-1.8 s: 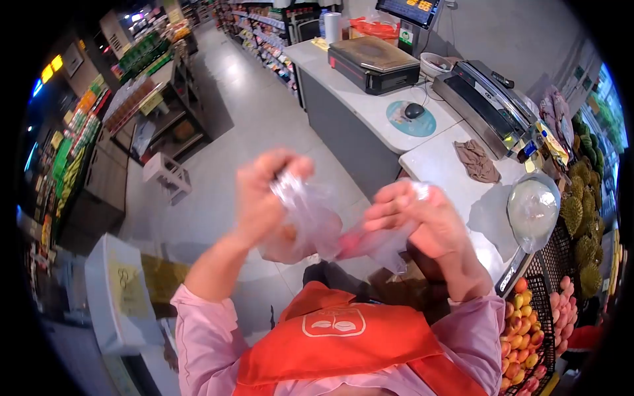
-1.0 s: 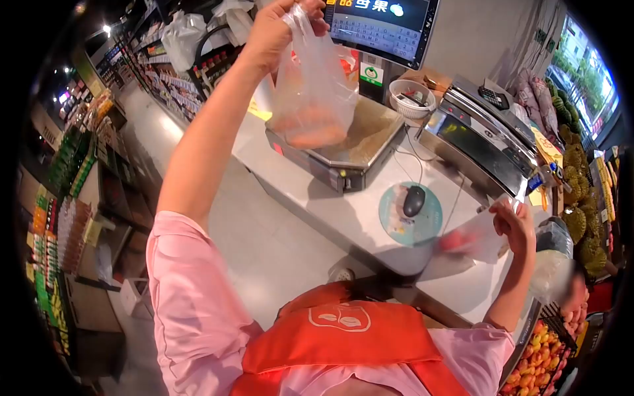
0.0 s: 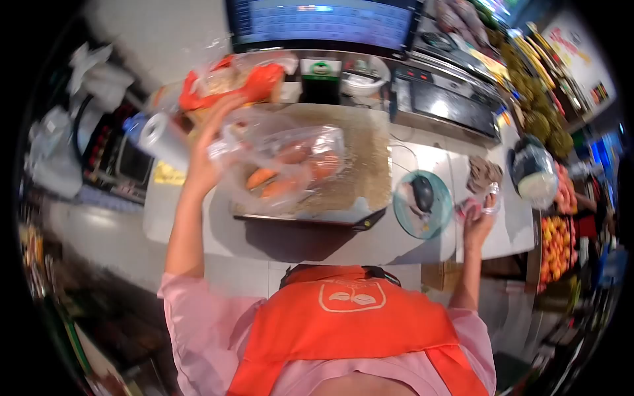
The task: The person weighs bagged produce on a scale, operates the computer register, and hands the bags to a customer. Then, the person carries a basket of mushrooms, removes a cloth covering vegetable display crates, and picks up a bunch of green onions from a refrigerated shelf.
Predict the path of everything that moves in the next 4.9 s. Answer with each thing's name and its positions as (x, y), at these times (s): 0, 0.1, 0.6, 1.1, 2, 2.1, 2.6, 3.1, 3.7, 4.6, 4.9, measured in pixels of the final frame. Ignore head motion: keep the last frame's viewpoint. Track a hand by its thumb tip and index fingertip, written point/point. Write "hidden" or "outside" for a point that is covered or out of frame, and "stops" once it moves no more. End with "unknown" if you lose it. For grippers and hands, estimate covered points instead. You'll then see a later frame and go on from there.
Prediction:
clear plastic bag of carrots: (285, 163) (277, 156) stops
clear plastic bag of tomatoes: (474, 208) (478, 214) (486, 224) (481, 223) stops
small white price label: hidden hidden hidden hidden hidden hidden hidden hidden hidden (380, 229) (303, 176)
left hand: (247, 143)/(241, 103) (241, 146)/(220, 103) (206, 193)/(201, 187) (232, 220)/(214, 209) (232, 215)/(219, 209) (232, 215)/(219, 209) (231, 215)/(218, 210) (228, 215)/(217, 209) (231, 206)/(197, 165) (228, 136)/(227, 131) (227, 143)/(225, 138)
right hand: (473, 208)/(489, 194) (470, 224)/(490, 215) (477, 248)/(499, 246) (427, 226)/(443, 215) (417, 191)/(423, 180) (416, 190)/(422, 180) (416, 191)/(422, 181) (406, 199)/(413, 186) (371, 232)/(374, 224) (357, 225)/(359, 221) (298, 174)/(305, 169)

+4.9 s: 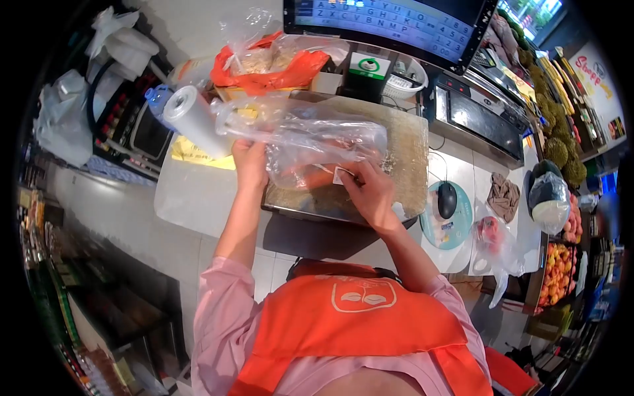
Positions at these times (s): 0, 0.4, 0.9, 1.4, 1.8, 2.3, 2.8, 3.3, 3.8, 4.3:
clear plastic bag of carrots: (319, 148) (310, 141) (358, 144) (494, 173) (502, 187) (486, 169) stops
clear plastic bag of tomatoes: (493, 246) (493, 246) (493, 246) (487, 245) (505, 248) (523, 243) (393, 181) (368, 182) (351, 190) (357, 185)
small white price label: (341, 176) (334, 162) (338, 167) hidden hidden hidden (474, 193) stops
left hand: (268, 132)/(266, 125) (279, 150)/(245, 108) (346, 107)/(344, 103) (515, 139)/(511, 136) (520, 173)/(517, 173) (509, 195)/(522, 151) (396, 182)/(395, 162) (356, 159)/(365, 138) (334, 186)/(328, 141) (342, 188)/(368, 173)
right hand: (343, 175)/(351, 170) (353, 150)/(376, 125) (498, 253)/(526, 238) (493, 264)/(491, 262) (522, 251)/(520, 248) (545, 237)/(539, 238) (424, 191)/(410, 182) (449, 219)/(456, 210) (439, 203)/(453, 192) (441, 205)/(453, 195)

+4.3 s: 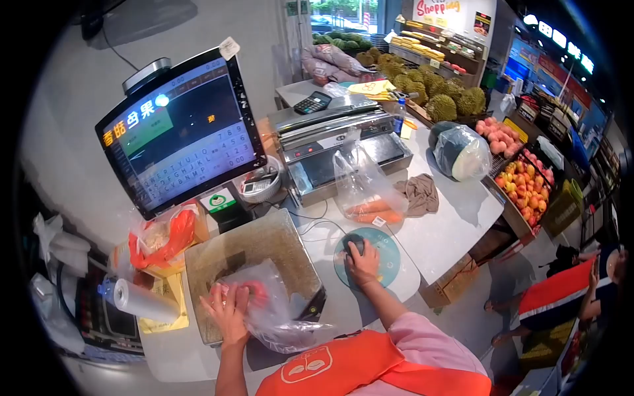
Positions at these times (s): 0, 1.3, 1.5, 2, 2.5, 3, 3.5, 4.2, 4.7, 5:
clear plastic bag of tomatoes: (260, 305) (260, 305) (260, 305) (260, 305) (260, 305) (260, 305) (254, 291) (234, 289) (239, 292) (243, 302)
red tomato: (254, 295) (254, 295) (254, 295) (254, 295) (254, 295) (254, 295) (249, 285) (248, 281) stops
left hand: (242, 309)/(247, 290) (226, 356)/(209, 357) (226, 356)/(209, 357) unknown
right hand: (350, 258)/(352, 243) (351, 257)/(352, 242) (351, 257)/(352, 242) (351, 258)/(353, 243) (352, 257)/(352, 242) (328, 258)/(333, 242) (262, 278)/(262, 277) (246, 280)/(245, 274) (247, 293)/(237, 273) (242, 291)/(236, 266)

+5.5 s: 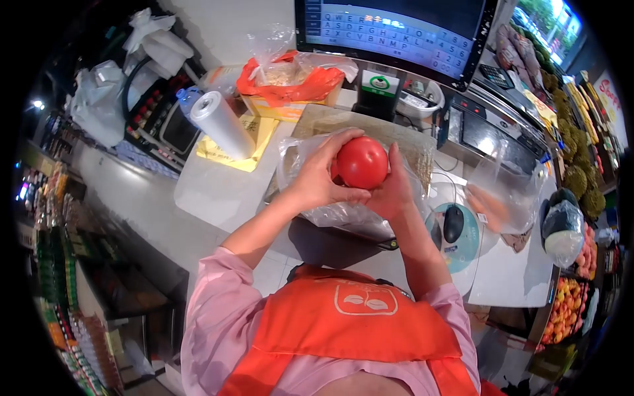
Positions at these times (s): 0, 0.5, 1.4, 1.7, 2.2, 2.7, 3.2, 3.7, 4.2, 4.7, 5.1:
red tomato: (362, 162) (315, 143) (377, 165) (374, 164) (367, 161) stops
red tomato: hidden hidden (344, 168) (344, 168) (344, 168) (342, 160) (331, 154) (293, 147) (243, 142) (288, 142) (348, 159)
left hand: (366, 197)/(357, 132) (359, 174)/(294, 130) (394, 188)/(381, 147) (382, 187)/(372, 144) (366, 122)/(373, 119) (344, 163)/(343, 145) (338, 165)/(329, 135) (273, 124)/(294, 121) (220, 126)/(246, 113) (231, 120)/(292, 94) (315, 143)/(318, 128)
right hand: (393, 145)/(353, 147) (397, 143)/(345, 135) (422, 154)/(404, 145) (443, 175)/(430, 166) (452, 220)/(467, 213) (445, 222)/(455, 213) (446, 223)/(456, 213) (446, 223)/(456, 213) (445, 223)/(455, 213) (447, 223)/(456, 214) (447, 227)/(458, 218)

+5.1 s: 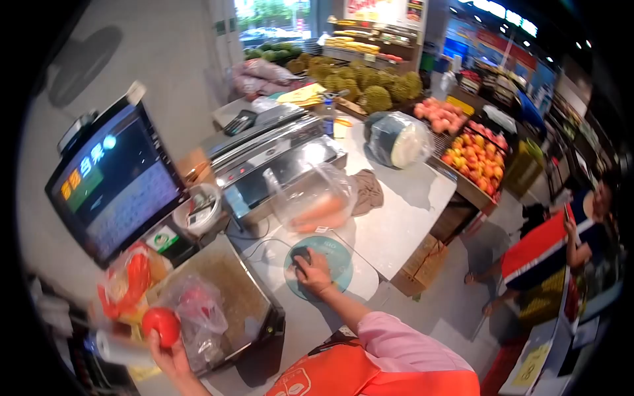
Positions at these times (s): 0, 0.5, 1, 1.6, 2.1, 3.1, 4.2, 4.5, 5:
red tomato: (160, 327) (177, 320) (164, 324) (171, 326) (176, 327) (341, 327) (546, 230) (554, 198) (545, 155)
black computer mouse: (301, 259) (303, 258) (302, 258) (302, 259) (303, 259) (331, 265) hidden hidden hidden
left hand: (149, 330)/(149, 315) (157, 313)/(162, 309) (145, 320)/(157, 313) (158, 322)/(163, 318) (169, 319)/(169, 317) (315, 315)/(325, 307) (531, 229)/(528, 233) (542, 199)/(542, 201) (537, 167)/(534, 166)
right hand: (299, 270)/(297, 258) (302, 272)/(299, 258) (302, 271)/(299, 257) (302, 272)/(299, 258) (303, 273)/(299, 258) (359, 319)/(355, 308) (538, 237)/(541, 234) (549, 201)/(551, 202) (540, 162)/(540, 159)

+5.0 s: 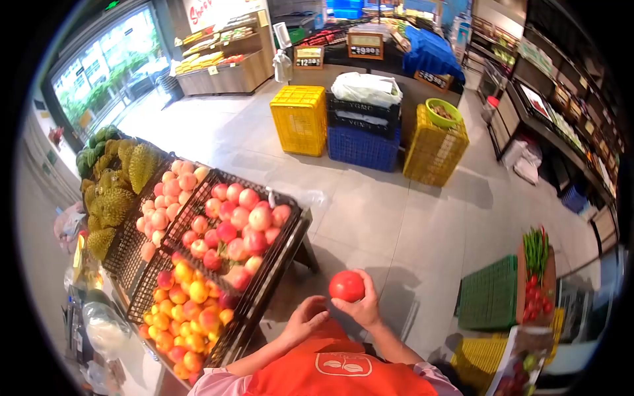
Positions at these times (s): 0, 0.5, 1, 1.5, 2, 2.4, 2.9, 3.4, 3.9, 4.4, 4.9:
red tomato: (347, 287) (374, 140) (323, 95) (266, 71) (251, 61) (276, 45) (303, 30) (285, 46) (260, 71) (273, 96) (318, 137)
left hand: (326, 314)/(325, 300) (380, 139)/(371, 141) (329, 93)/(316, 97) (272, 71)/(262, 72) (253, 59)/(250, 62) (286, 40)/(286, 40) (305, 31)/(303, 29) (287, 38)/(287, 37) (255, 73)/(264, 71) (266, 94)/(276, 97) (324, 132)/(331, 142)
right hand: (334, 300)/(355, 270) (370, 150)/(375, 128) (326, 99)/(320, 88) (266, 73)/(266, 66) (264, 64)/(265, 63) (280, 60)/(282, 60) (281, 56)/(283, 57) (276, 61)/(279, 61) (251, 76)/(256, 80) (273, 92)/(278, 100) (319, 131)/(325, 145)

